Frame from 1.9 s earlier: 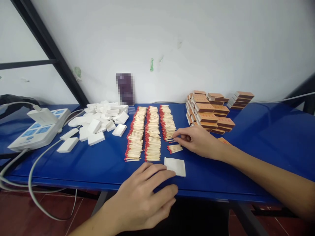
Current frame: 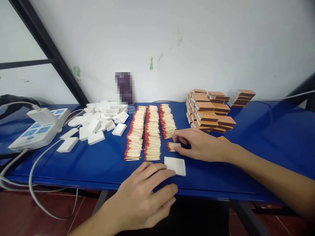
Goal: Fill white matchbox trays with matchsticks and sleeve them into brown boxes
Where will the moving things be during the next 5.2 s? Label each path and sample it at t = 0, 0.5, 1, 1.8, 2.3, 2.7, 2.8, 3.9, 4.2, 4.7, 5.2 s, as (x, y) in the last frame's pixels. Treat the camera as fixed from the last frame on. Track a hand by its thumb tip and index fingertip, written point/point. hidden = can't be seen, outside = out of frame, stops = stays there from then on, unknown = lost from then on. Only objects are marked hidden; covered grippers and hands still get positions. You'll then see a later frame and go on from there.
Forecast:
right hand: (173, 147)/(180, 147) (173, 147)/(177, 144) (172, 145)/(178, 145) (172, 144)/(178, 145) (172, 143)/(177, 145) (174, 141)/(179, 145) (174, 140)/(179, 145) (173, 151)/(177, 152) (172, 150)/(176, 152) (173, 150)/(173, 153) (173, 150)/(174, 153)

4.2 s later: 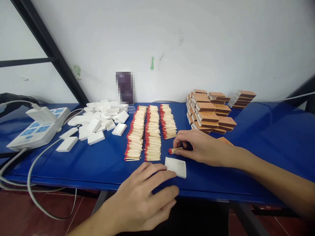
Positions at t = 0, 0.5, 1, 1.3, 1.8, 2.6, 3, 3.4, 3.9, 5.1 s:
small bunch of red-tipped matchsticks: (176, 150) (175, 150) (175, 150) (175, 149) (174, 147) (175, 145) (177, 161) (175, 167) (170, 173) (170, 173)
left hand: (170, 195)/(178, 191) (170, 195)/(178, 191) (170, 195)/(177, 191) (170, 195)/(177, 191) (170, 192)/(175, 188) (170, 193)/(177, 189) (168, 192)/(176, 190) (171, 181)/(173, 167) (164, 175)/(171, 166) (168, 178)/(170, 168)
right hand: (173, 151)/(176, 153) (174, 150)/(173, 154) (174, 150)/(174, 154) (175, 150)/(173, 153) (175, 148)/(172, 150) (178, 145)/(172, 147) (178, 163)/(174, 163) (175, 166)/(172, 173) (179, 173)/(171, 177) (176, 170)/(177, 176)

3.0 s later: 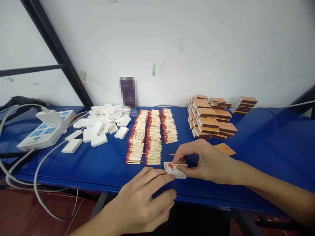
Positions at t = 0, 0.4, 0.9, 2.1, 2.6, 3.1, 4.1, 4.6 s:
white matchbox tray: (175, 170) (173, 174) (172, 172) (171, 173) (172, 175) (173, 174) (175, 176) (176, 179)
small bunch of red-tipped matchsticks: (177, 165) (175, 171) (170, 177) (170, 177) (171, 179) (173, 179) (177, 180) (177, 185)
left hand: (167, 196)/(175, 194) (170, 186)/(173, 172) (164, 179)/(171, 170) (168, 182)/(170, 173) (167, 183)/(171, 168) (165, 183)/(171, 174) (168, 185)/(174, 179) (167, 187)/(174, 181)
right hand: (178, 167)/(174, 168) (175, 171)/(172, 177) (179, 177)/(170, 182) (175, 174)/(176, 181) (177, 174)/(176, 180) (183, 152)/(185, 156) (179, 151)/(177, 152) (176, 143)/(173, 144)

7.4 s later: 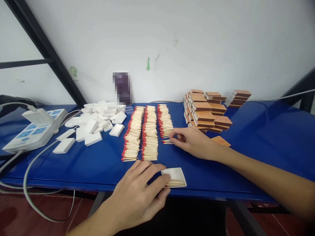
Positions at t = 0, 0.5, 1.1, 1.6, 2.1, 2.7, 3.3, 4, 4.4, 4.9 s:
right hand: (172, 139)/(172, 143) (172, 140)/(174, 144) (171, 139)/(171, 142) (171, 137)/(169, 139) (171, 137)/(166, 139) (171, 138)/(168, 140) (172, 138)/(167, 138) (172, 138)/(166, 138) (172, 140)/(167, 141) (172, 139)/(168, 143)

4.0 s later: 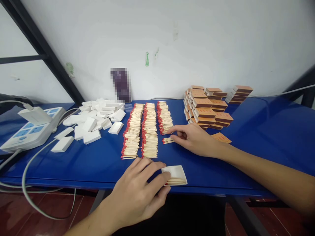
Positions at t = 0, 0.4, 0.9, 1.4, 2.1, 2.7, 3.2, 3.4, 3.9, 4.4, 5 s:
white matchbox tray: (175, 175) (175, 175) (175, 175) (175, 175) (175, 176) (175, 176) (172, 171) (169, 167) (165, 165) (166, 169) (172, 174)
small bunch of red-tipped matchsticks: (175, 181) (175, 181) (175, 181) (175, 181) (175, 181) (175, 181) (172, 177) (169, 173) (166, 170) (166, 173) (172, 179)
small bunch of red-tipped matchsticks: (169, 140) (169, 140) (168, 140) (169, 141) (169, 140) (169, 140) (170, 142) (170, 143) (169, 147) (167, 167) (172, 175)
left hand: (165, 183)/(172, 178) (165, 183)/(172, 177) (165, 183)/(172, 177) (165, 183)/(172, 178) (166, 182)/(173, 177) (165, 183)/(172, 178) (164, 179)/(173, 162) (162, 174)/(168, 159) (159, 171)/(163, 155) (160, 175)/(166, 161) (164, 183)/(170, 173)
right hand: (172, 135)/(166, 136) (172, 137)/(167, 138) (172, 136)/(168, 140) (173, 134)/(168, 136) (173, 135)/(171, 139) (174, 136)/(173, 140) (168, 143)/(172, 145) (169, 143)/(172, 148) (168, 146)/(172, 150) (168, 169)/(168, 172) (173, 149)/(161, 151)

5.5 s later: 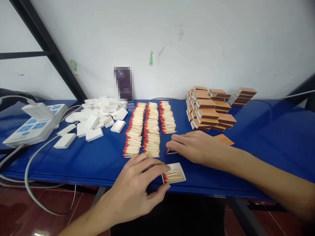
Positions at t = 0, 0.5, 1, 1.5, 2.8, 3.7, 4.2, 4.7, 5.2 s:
white matchbox tray: (174, 173) (174, 173) (174, 172) (174, 172) (171, 168) (175, 180) (172, 170) stops
small bunch of red-tipped matchsticks: (174, 174) (174, 175) (173, 174) (173, 174) (170, 170) (174, 180) (171, 170) stops
few red-tipped matchsticks: (172, 151) (173, 151) (174, 147) (175, 148) (176, 157) (176, 156) (178, 156) (171, 165) (170, 166)
left hand: (166, 180)/(172, 172) (166, 180)/(172, 172) (166, 180)/(172, 171) (166, 180)/(172, 171) (163, 176)/(172, 163) (163, 187)/(175, 171) (162, 178)/(170, 163) (164, 177)/(171, 160) (164, 177)/(170, 165)
right hand: (176, 146)/(172, 148) (175, 153)/(178, 155) (178, 148)/(180, 149) (177, 151)/(180, 150) (180, 161)/(176, 164) (180, 157)/(182, 157) (184, 157)/(186, 158) (179, 170)/(179, 172) (171, 167)/(174, 171)

